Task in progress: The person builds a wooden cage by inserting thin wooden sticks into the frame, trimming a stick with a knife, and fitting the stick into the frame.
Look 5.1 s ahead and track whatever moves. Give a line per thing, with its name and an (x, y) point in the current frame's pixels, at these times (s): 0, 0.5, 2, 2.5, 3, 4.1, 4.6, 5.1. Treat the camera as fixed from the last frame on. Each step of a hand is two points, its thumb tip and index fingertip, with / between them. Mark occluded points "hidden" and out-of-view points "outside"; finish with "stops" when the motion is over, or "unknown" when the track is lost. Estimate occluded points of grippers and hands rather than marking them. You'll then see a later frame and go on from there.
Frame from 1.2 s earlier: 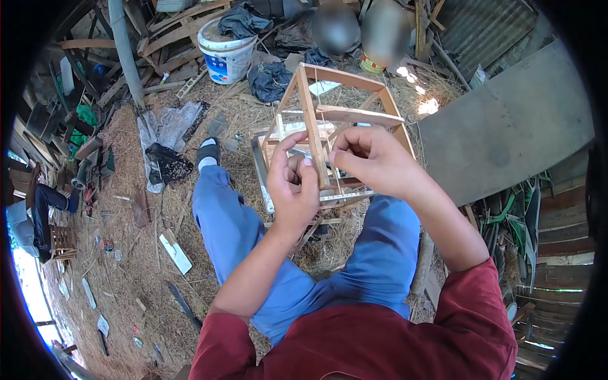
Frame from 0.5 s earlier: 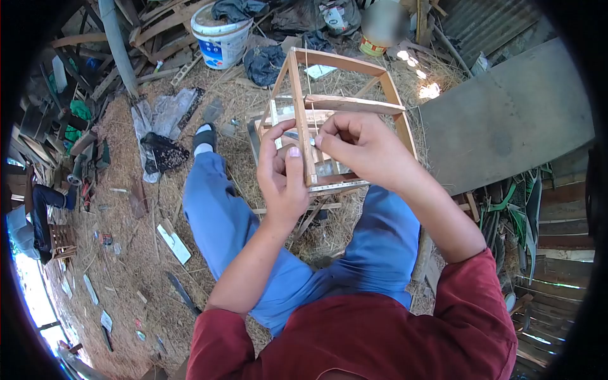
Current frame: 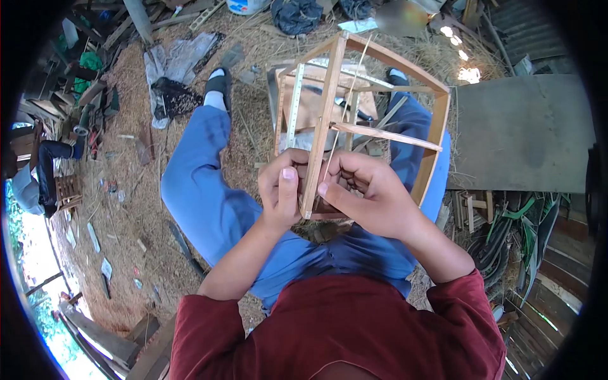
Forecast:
wooden cage frame: (357, 128) (360, 134) (367, 133) (362, 127) (375, 131) stops
thin wooden stick: (345, 110) (354, 119) (358, 114) (347, 111) (365, 110) (352, 106) (358, 110) (365, 112)
left hand: (291, 165)/(314, 158) (283, 178)/(310, 173) (294, 166)/(315, 177) (284, 162)/(313, 184) (292, 163)/(309, 186) (289, 150)/(299, 178) (292, 148)/(300, 174) (296, 143)/(304, 169)
right hand: (324, 190)/(326, 188) (323, 192)/(329, 190) (334, 194)/(340, 191) (328, 197)/(333, 194) (361, 181)/(362, 178) (365, 55)/(365, 68) (374, 58)/(375, 74) (385, 67)/(390, 80)

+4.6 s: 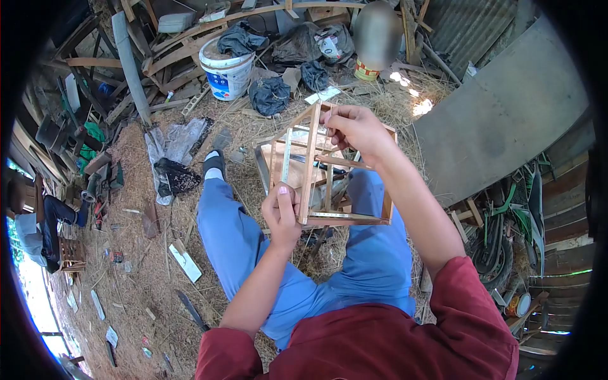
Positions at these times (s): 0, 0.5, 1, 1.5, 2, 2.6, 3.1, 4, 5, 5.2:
right hand: (323, 118)/(326, 128) (331, 122)/(336, 129) (337, 124)/(334, 130) (334, 127)/(332, 134) (333, 125)/(331, 133) (333, 127)/(332, 135) (331, 126)/(331, 135) (324, 119)/(322, 121) (312, 123)/(311, 127) (316, 120)/(315, 123)

